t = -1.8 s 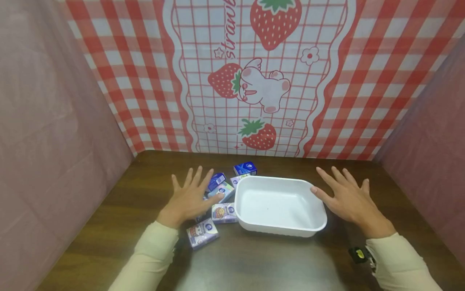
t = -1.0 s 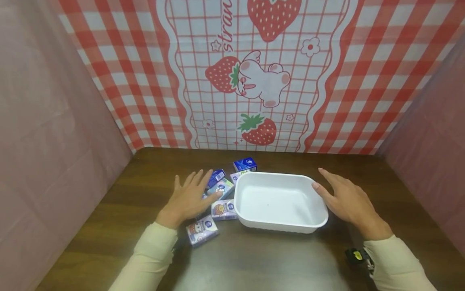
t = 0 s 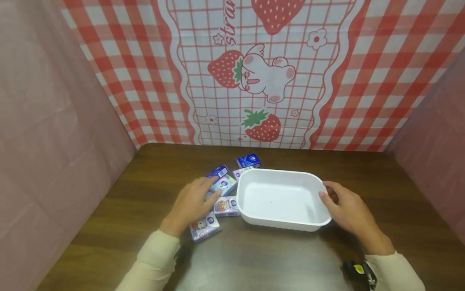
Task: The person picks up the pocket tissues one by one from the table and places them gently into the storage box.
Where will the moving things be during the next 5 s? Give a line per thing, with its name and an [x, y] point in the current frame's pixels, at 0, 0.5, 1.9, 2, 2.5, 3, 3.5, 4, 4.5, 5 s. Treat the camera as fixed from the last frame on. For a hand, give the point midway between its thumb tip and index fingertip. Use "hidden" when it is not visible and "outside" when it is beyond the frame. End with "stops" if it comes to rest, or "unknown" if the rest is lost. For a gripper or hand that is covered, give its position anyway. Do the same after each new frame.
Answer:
left hand: [224, 184] [225, 194] [216, 216] [215, 218] [214, 221] [213, 223] [214, 224] [214, 221] [211, 220] [212, 217]

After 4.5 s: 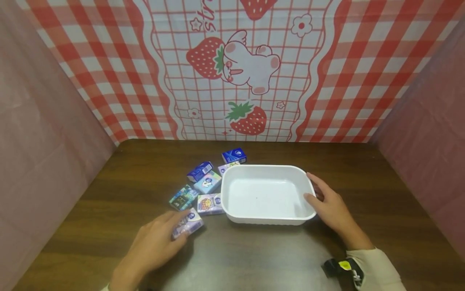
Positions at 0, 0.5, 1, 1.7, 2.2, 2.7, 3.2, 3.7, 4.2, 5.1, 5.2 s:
purple tissue pack with red-and-white cartoon: [187, 224] [187, 220] [186, 216] [192, 208] [199, 206] [205, 205] [214, 201] [229, 200] [236, 198] [252, 199] [253, 200]
left hand: [194, 220] [194, 217] [194, 212] [198, 203] [206, 204] [213, 203] [222, 200] [235, 200] [244, 197] [259, 198] [260, 199]

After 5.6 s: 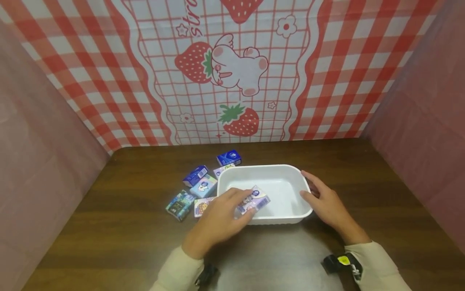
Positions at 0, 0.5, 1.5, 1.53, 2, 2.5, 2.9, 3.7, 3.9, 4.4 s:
purple tissue pack with red-and-white cartoon: [251, 202] [260, 201] [271, 198] [271, 198] [277, 200] [279, 204] [283, 205] [283, 207] stops
left hand: [258, 200] [266, 198] [278, 196] [278, 196] [284, 198] [286, 201] stops

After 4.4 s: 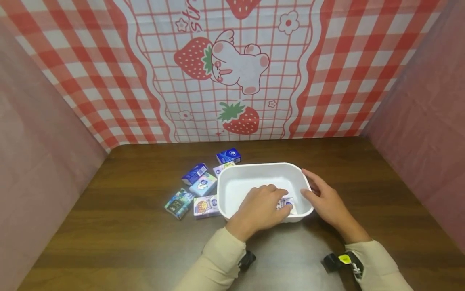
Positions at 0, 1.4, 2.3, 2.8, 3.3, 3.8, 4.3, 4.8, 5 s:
left hand: [292, 198] [282, 195] [274, 197] [266, 194] [259, 194] [243, 188] [230, 181] [221, 186] [219, 186]

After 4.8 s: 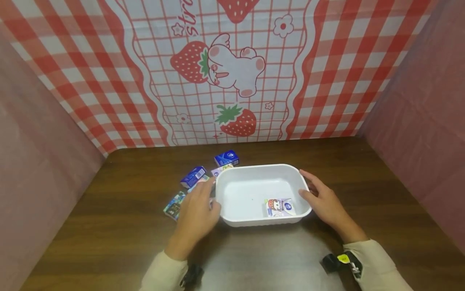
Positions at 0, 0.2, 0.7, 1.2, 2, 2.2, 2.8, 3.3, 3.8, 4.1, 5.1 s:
left hand: [220, 188] [218, 189] [220, 198] [215, 201] [216, 207] [215, 208] [213, 209] stops

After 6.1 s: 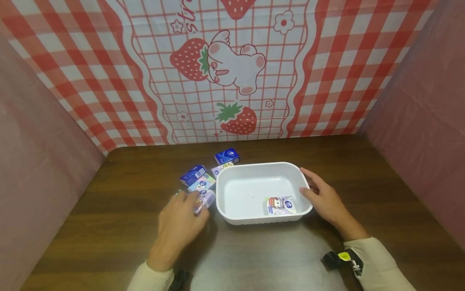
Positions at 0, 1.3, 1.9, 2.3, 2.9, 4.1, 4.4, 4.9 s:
purple tissue pack with orange cartoon: [202, 201] [203, 194] [207, 193] [214, 193] [227, 193] [250, 197] stops
left hand: [206, 199] [207, 193] [212, 191] [219, 191] [231, 191] [254, 195] stops

